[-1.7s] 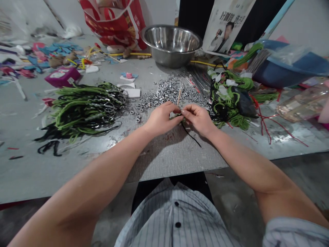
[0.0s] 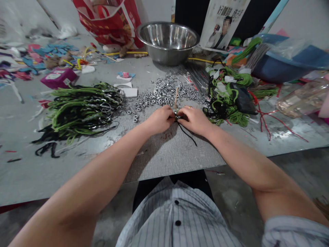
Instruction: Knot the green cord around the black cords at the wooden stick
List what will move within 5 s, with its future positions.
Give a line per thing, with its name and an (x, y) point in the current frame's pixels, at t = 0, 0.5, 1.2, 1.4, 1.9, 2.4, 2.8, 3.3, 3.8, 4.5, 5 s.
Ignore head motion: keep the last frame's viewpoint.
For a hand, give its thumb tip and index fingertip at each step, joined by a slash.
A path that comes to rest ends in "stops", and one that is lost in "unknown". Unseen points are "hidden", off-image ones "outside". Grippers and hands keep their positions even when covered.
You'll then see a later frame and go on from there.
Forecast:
left hand: (172, 119)/(173, 122) (171, 118)/(174, 119) (169, 120)/(173, 116) (173, 120)/(173, 117) (177, 125)/(169, 106) (174, 133)/(159, 110) (175, 117)/(173, 103) (178, 125)/(164, 107) (180, 128)/(176, 111) (182, 130)/(176, 111) (183, 131)/(171, 112)
right hand: (179, 120)/(177, 118) (177, 127)/(178, 129) (180, 138)/(188, 142) (180, 131)/(186, 136) (179, 125)/(183, 110) (184, 116)/(193, 106) (180, 116)/(179, 107) (178, 123)/(188, 108) (181, 117)/(173, 113) (178, 123)/(175, 118) (178, 123)/(185, 109)

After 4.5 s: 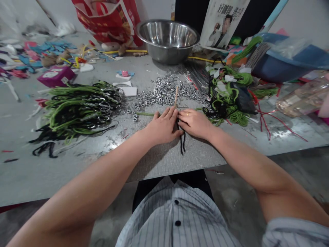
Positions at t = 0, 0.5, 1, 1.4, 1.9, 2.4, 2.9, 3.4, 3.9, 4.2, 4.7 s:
left hand: (182, 130)/(176, 110) (183, 131)/(171, 111) (182, 131)/(173, 112) (181, 130)/(174, 112) (180, 126)/(174, 114) (168, 115)/(169, 115) (169, 117)/(168, 117) (178, 119)/(169, 120) (171, 121)/(170, 121) (168, 122)/(167, 124) (168, 124)/(165, 128)
right hand: (178, 122)/(175, 118) (178, 123)/(185, 108) (179, 122)/(177, 113) (178, 124)/(179, 111) (183, 116)/(179, 114) (183, 115)/(182, 118) (182, 115)/(182, 116) (183, 116)/(183, 118) (182, 117)/(181, 117) (184, 120)/(183, 121) (184, 125)/(185, 126)

